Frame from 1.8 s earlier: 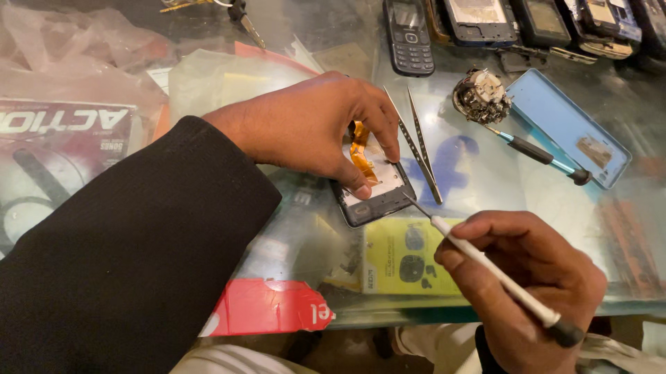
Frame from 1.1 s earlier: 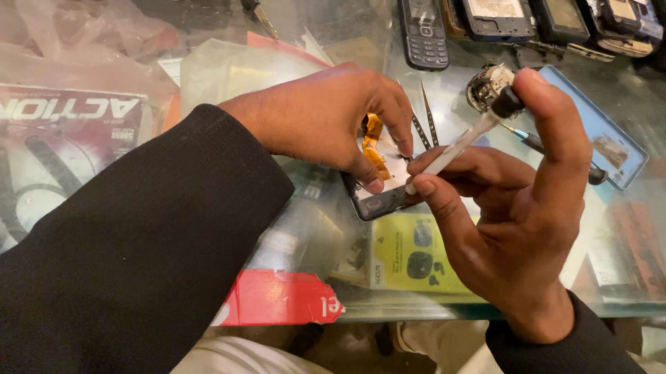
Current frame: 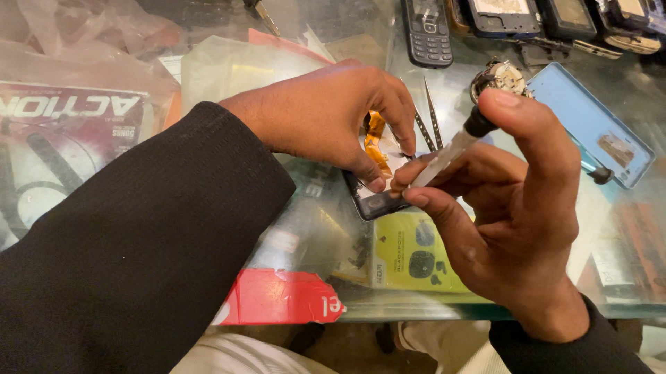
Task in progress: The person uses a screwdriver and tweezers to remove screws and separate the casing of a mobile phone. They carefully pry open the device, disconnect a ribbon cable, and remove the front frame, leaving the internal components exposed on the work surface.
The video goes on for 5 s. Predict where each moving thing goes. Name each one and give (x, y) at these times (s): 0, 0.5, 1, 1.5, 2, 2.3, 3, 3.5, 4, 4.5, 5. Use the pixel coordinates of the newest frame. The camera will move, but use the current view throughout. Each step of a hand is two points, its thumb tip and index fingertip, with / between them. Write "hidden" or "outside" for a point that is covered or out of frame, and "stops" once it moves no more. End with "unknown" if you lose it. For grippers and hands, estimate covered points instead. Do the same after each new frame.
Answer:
white precision screwdriver with black cap: (442, 159) (438, 166) (470, 174) (415, 196) (419, 198) (423, 200) (431, 203) (445, 207) (459, 210) (474, 186) (507, 175)
opened smartphone with orange ribbon cable: (378, 164) (376, 163) (374, 161) (373, 164) (370, 163) (374, 167) (377, 169) (376, 172) (381, 173) (385, 174) (388, 173)
left hand: (374, 187)/(403, 154) (373, 183)/(401, 151) (374, 189)/(401, 150) (372, 190)/(400, 149) (370, 189)/(395, 145) (373, 193)/(401, 149) (372, 197)/(402, 155) (373, 199)/(397, 151) (377, 205)/(412, 164) (381, 205)/(413, 167) (385, 201)/(410, 161)
right hand: (412, 192)/(499, 99) (405, 196)/(485, 107) (432, 170)/(469, 128) (433, 198)/(498, 186) (418, 222)/(433, 181) (449, 205)/(504, 196) (446, 186)/(468, 160) (467, 206)/(441, 179) (456, 235)/(456, 190) (436, 211)/(519, 107) (466, 197)/(607, 124)

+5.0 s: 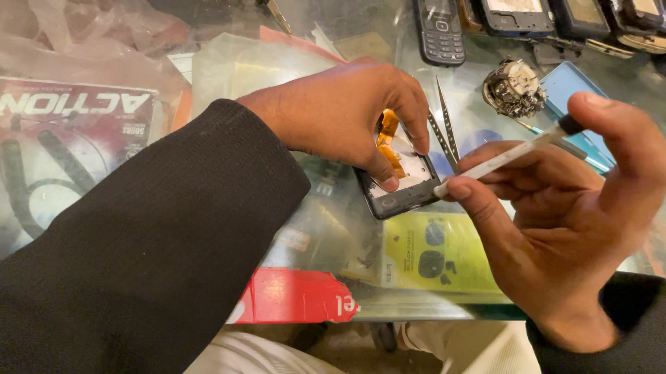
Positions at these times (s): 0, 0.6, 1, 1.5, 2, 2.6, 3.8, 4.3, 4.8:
white precision screwdriver with black cap: (502, 160) (570, 162) (448, 208) (467, 174) outside (549, 166) (432, 154) (418, 163) (434, 155)
opened smartphone with orange ribbon cable: (392, 162) (393, 162) (393, 164) (394, 163) (396, 161) (396, 155) (388, 147) stops
left hand: (390, 187)/(414, 151) (389, 187)/(414, 152) (388, 189)/(417, 153) (388, 188)/(419, 154) (390, 187)/(421, 153) (394, 181)/(418, 143) (390, 169)/(412, 130) stops
right hand: (465, 182)/(588, 112) (509, 181)/(553, 134) (430, 247)/(414, 222) (446, 217)/(452, 207) (597, 44)/(598, 36) (475, 193)/outside (389, 185)/(484, 79) (392, 193)/(473, 93) (397, 186)/(503, 93)

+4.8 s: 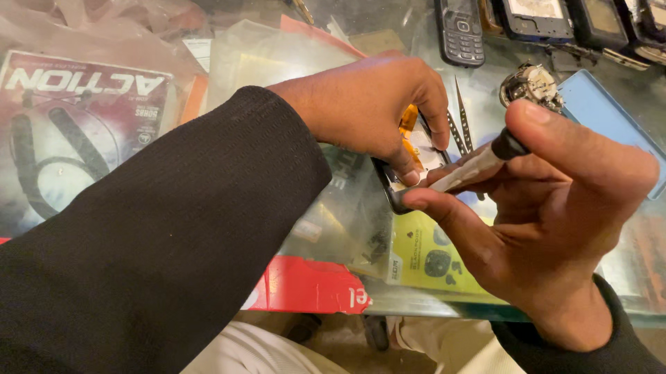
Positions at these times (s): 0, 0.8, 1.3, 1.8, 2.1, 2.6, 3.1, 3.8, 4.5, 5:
white precision screwdriver with black cap: (466, 170) (449, 183) (415, 192) hidden hidden hidden hidden hidden (564, 246) (553, 223)
opened smartphone with orange ribbon cable: (410, 154) (406, 150) (403, 153) (395, 156) (404, 154) (397, 158) (403, 154) (397, 157) (401, 154) (399, 152)
left hand: (410, 178)/(434, 139) (404, 181)/(432, 139) (399, 180)/(430, 133) (401, 171)/(426, 131) (398, 181)/(429, 137) (397, 178)/(426, 129) (397, 181)/(427, 138) (393, 181)/(423, 136) (422, 184)/(420, 129) (422, 181)/(419, 126)
right hand: (423, 196)/(546, 118) (468, 176)/(483, 178) (460, 184)/(494, 178) (453, 219)/(467, 187) (446, 200)/(482, 206) (487, 197)/(487, 190) (467, 204)/(490, 212) (508, 203)/(434, 177) (528, 250)/(533, 235) (495, 226)/(513, 218)

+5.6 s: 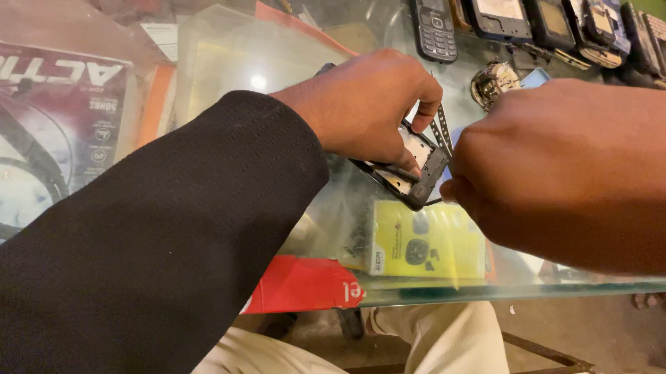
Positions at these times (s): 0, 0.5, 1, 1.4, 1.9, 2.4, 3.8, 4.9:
white precision screwdriver with black cap: (441, 201) (440, 200) (457, 189) (446, 196) (440, 196) (430, 200) (441, 198) (570, 203)
opened smartphone with orange ribbon cable: (389, 145) (387, 144) (384, 134) (385, 137) (384, 139) (384, 142) (385, 143) (405, 143)
left hand: (410, 173)/(407, 123) (412, 172)/(405, 122) (406, 165)/(400, 114) (411, 166)/(406, 115) (408, 167)/(401, 116) (410, 171)/(406, 121) (408, 167)/(402, 119) (449, 171)/(431, 136)
right hand: (457, 198)/(513, 201) (468, 204)/(507, 209) (482, 195)/(518, 199) (512, 196)/(458, 166) (476, 202)/(508, 199) (452, 207)/(451, 178) (482, 206)/(520, 212) (555, 241)/(568, 225)

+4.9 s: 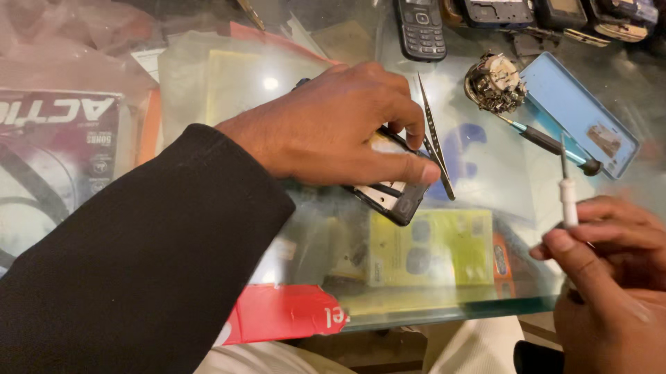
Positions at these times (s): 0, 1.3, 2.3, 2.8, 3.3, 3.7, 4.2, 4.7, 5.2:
white precision screwdriver with black cap: (569, 208) (491, 255) (506, 251) (539, 213) (530, 194) (471, 158) (484, 161) (485, 163) (526, 163)
opened smartphone with orange ribbon cable: (371, 159) (390, 157) (382, 155) (375, 158) (376, 152) (370, 155) (371, 166) (369, 165) (366, 169)
left hand: (417, 187)/(402, 147) (383, 220)/(433, 146) (381, 217)/(422, 133) (377, 218)/(418, 141) (381, 214)/(420, 129) (373, 213)/(399, 137) (375, 217)/(371, 161) (377, 217)/(380, 162) (382, 234)/(381, 166)
right hand: (555, 251)/(568, 233) (478, 256)/(484, 259) (493, 246)/(505, 248) (545, 233)/(537, 212) (524, 210)/(508, 203) (409, 235)/(469, 185) (400, 236)/(468, 189) (400, 239)/(464, 182) (454, 220)/(505, 157)

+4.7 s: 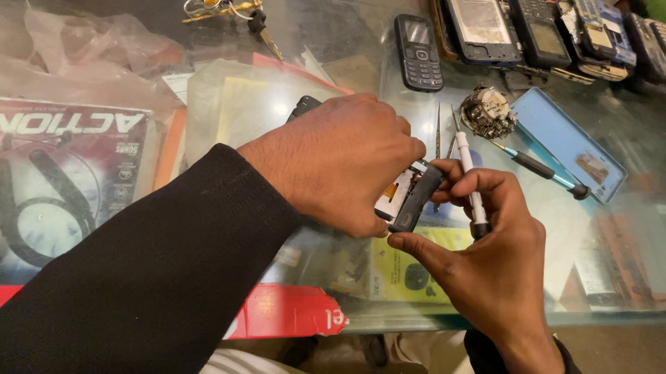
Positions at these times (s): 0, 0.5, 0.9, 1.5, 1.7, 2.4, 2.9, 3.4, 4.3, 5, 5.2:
white precision screwdriver with black cap: (468, 171) (501, 171) (542, 224) (514, 224) (513, 226) (489, 215) (492, 222) (497, 207) (492, 225) (442, 228) (434, 234)
opened smartphone with orange ribbon cable: (369, 171) (367, 174) (366, 181) (364, 182) (363, 183) (362, 184) (364, 186) (364, 185) (361, 188) (348, 181) (348, 179)
left hand: (376, 216)/(379, 169) (379, 232)/(380, 173) (379, 233)/(378, 175) (376, 233)/(375, 176) (376, 233)/(377, 175) (376, 236)/(374, 177) (378, 240)/(377, 179) (379, 236)/(375, 181) (379, 242)/(369, 182) (364, 230)/(354, 180) (363, 228)/(349, 177)
right hand: (396, 238)/(451, 187) (442, 220)/(484, 165) (534, 226)/(515, 208) (505, 226)/(597, 197) (507, 238)/(595, 208) (464, 224)/(586, 199) (455, 234)/(502, 184) (455, 229)/(566, 160) (501, 223)/(506, 209) (454, 234)/(490, 238) (462, 248)/(446, 219)

